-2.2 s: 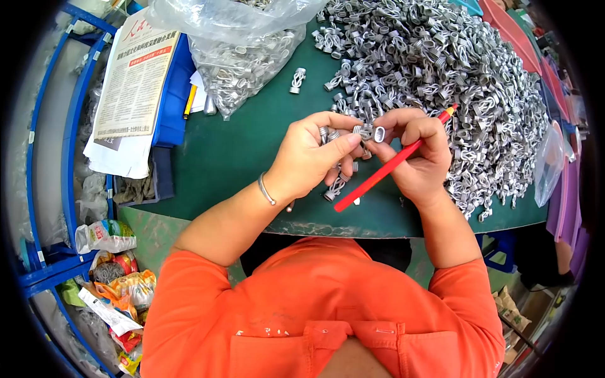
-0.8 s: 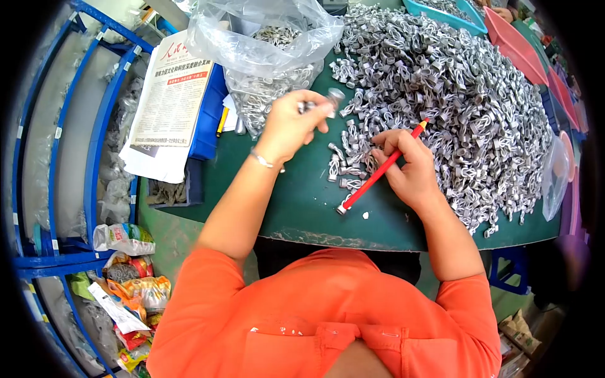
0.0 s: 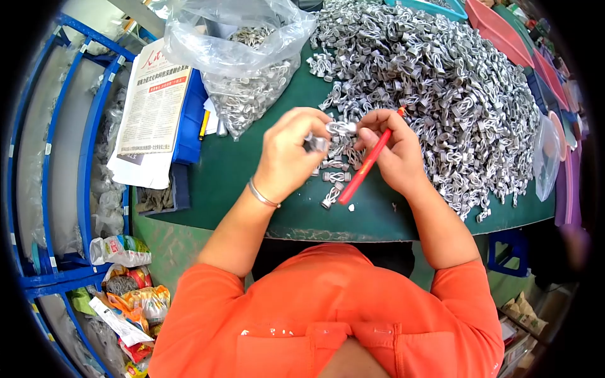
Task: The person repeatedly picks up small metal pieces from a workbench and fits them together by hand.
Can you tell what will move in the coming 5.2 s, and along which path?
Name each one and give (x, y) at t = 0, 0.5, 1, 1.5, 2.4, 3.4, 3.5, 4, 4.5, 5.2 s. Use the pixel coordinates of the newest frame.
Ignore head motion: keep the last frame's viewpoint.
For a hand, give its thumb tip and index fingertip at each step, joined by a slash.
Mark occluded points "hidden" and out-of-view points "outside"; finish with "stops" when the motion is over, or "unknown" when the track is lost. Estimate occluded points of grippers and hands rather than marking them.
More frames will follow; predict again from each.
red hand file with yellow band: (372, 158) (365, 165) (374, 161) (364, 161) (385, 160) (366, 185) (363, 181) (358, 178) (357, 177) (352, 173)
small silver metal piece: (317, 144) (312, 152) (314, 146) (267, 234) hidden hidden hidden hidden hidden hidden
small silver metal piece: (342, 128) (343, 148) (354, 143) (276, 247) hidden hidden hidden hidden hidden hidden
small silver metal piece: hidden hidden hidden hidden (345, 158) (303, 180) (301, 179) (292, 170) (298, 176) (283, 170)
left hand: (323, 138)/(322, 133) (341, 158)/(336, 141) (340, 147)/(343, 135) (270, 241)/(287, 228) (324, 273)/(329, 261) (295, 157)/(316, 152) (288, 155)/(305, 153) (278, 151)/(293, 149) (325, 178)/(319, 159) (300, 161)/(304, 157)
right hand: (363, 132)/(364, 130) (355, 152)/(358, 146) (356, 151)/(380, 135) (355, 148)/(362, 142) (355, 141)/(368, 141) (350, 160)/(366, 159) (350, 171)/(359, 167) (348, 165)/(354, 161) (344, 168)/(360, 159) (348, 169)/(354, 157)

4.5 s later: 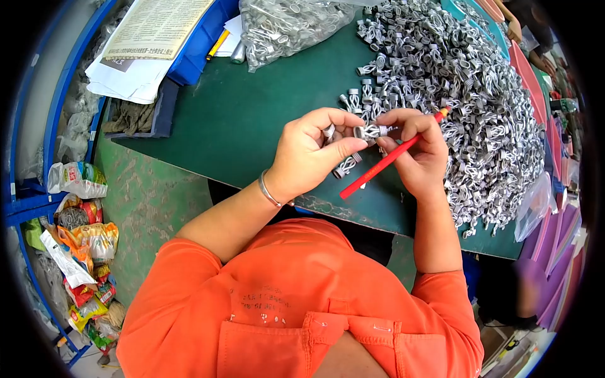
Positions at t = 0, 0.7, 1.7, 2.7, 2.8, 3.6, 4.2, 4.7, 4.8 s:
red hand file with yellow band: (393, 155) (381, 150) (397, 159) (393, 162) (402, 161) (398, 160) (408, 182) (390, 154) (392, 152)
small silver metal piece: (328, 132) (314, 119) (329, 141) (329, 134) (336, 142) (330, 144) (337, 163) (278, 223) (288, 202)
left hand: (360, 144)/(359, 122) (339, 116)/(343, 113) (361, 151)/(359, 132) (357, 137)/(355, 126) (366, 146)/(364, 126) (364, 156)/(361, 135) (360, 134)/(369, 127) (290, 208)/(296, 209) (288, 181)/(299, 184)
right hand: (381, 141)/(405, 138) (376, 143)/(391, 134) (380, 146)/(403, 141) (393, 152)/(405, 147) (391, 146)/(409, 145) (378, 151)/(403, 150) (388, 158)/(416, 155) (391, 146)/(402, 137) (395, 140)/(401, 134)

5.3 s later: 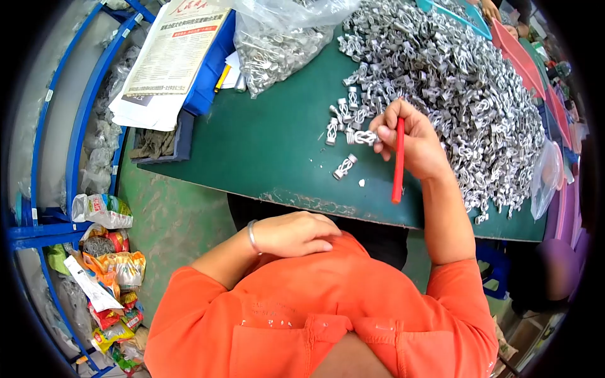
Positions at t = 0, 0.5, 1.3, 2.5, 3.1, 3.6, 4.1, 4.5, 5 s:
red hand file with yellow band: (399, 156) (386, 148) (371, 158) (378, 157) (385, 143) (376, 147) (373, 148) (379, 158) (393, 143)
small silver metal piece: (345, 166) (345, 166) (345, 154) (356, 137) hidden hidden hidden hidden hidden
small silver metal piece: (364, 138) (354, 127) (309, 132) hidden hidden hidden hidden hidden hidden
small silver metal piece: hidden hidden hidden (332, 117) (332, 117) (347, 126) (351, 132) (345, 133) hidden
handful of silver metal pieces: hidden hidden hidden hidden hidden hidden (315, 134) (321, 150) (332, 124)
left hand: (330, 244)/(338, 227) (342, 138)/(344, 119) (331, 123)/(332, 123) (345, 134)/(355, 131) (333, 138)/(325, 123) (326, 115)/(336, 117) (344, 142)/(341, 121) (341, 121)/(352, 120) (342, 130)/(337, 117)
right hand: (378, 129)/(391, 126) (369, 138)/(392, 125) (362, 150)/(368, 146) (357, 147)/(385, 142) (377, 122)/(391, 124) (372, 121)/(372, 114) (360, 141)/(374, 131) (360, 143)/(383, 131) (388, 114)/(398, 116)

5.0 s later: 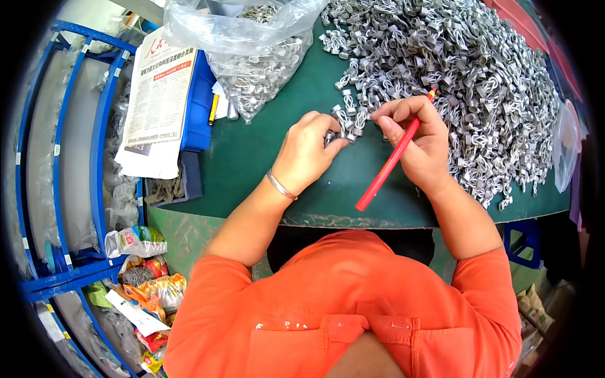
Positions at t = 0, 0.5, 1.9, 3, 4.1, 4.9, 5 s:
red hand file with yellow band: (395, 153) (391, 150) hidden (378, 149) (386, 138) (404, 146) (451, 151)
small silver metal piece: hidden hidden hidden (350, 128) (363, 126) (377, 121) hidden
handful of silver metal pieces: (330, 137) (322, 130) (312, 132) (311, 129) (328, 134) (326, 130) (337, 127)
left hand: (343, 140)/(334, 129) (333, 125)/(330, 121) (334, 126)/(328, 123) (342, 128)/(340, 123) (351, 135)/(353, 132) (355, 129)/(355, 117) (363, 129)/(361, 106)

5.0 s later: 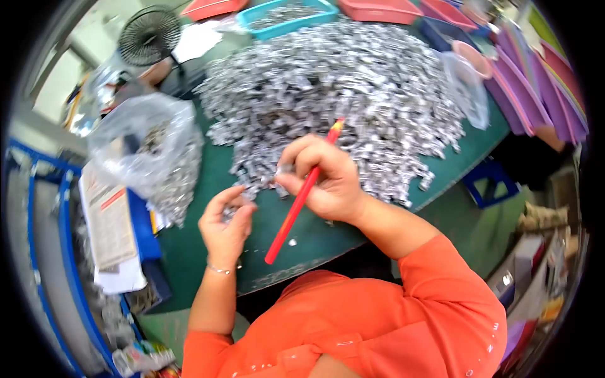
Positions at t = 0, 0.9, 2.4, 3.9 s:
red hand file with yellow band: (303, 194) (269, 187) (291, 201) (273, 202)
handful of silver metal pieces: (230, 213) (234, 211) (213, 205) (224, 217)
left hand: (249, 205)/(241, 188) (243, 207)/(237, 197) (232, 196)/(230, 189) (246, 208)/(237, 195)
right hand: (285, 180)/(304, 176) (259, 173)/(262, 164) (268, 172)/(276, 163) (259, 197)/(270, 180)

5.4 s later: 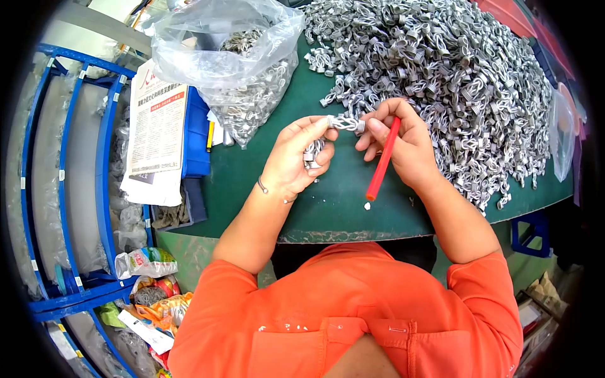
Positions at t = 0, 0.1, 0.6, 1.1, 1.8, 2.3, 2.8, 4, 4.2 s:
red hand file with yellow band: (384, 157) (382, 155) (378, 150) (379, 164) (550, 157) (440, 205) (462, 227) (411, 228) (407, 225)
handful of silver metal pieces: (313, 153) (316, 159) (322, 154) (335, 174) (295, 203) hidden hidden hidden hidden
small silver metal piece: (347, 124) (349, 128) (358, 131) (361, 143) hidden hidden hidden hidden hidden
small silver metal piece: hidden hidden hidden hidden hidden hidden (419, 193) (390, 200) hidden
left hand: (320, 119)/(331, 124) (326, 123)/(337, 123) (342, 135)/(345, 126) (347, 144)/(350, 138) (301, 185)/(310, 177) (311, 201)/(322, 200) (323, 261)/(325, 250) (375, 195)/(382, 191) (368, 167)/(374, 171)
right hand: (372, 123)/(375, 119) (369, 127)/(376, 122) (367, 141)/(394, 119) (363, 152)/(380, 139) (555, 144)/(557, 152) (435, 190)/(447, 191) (437, 186)/(452, 190) (391, 200)/(418, 210) (382, 208)/(409, 209)

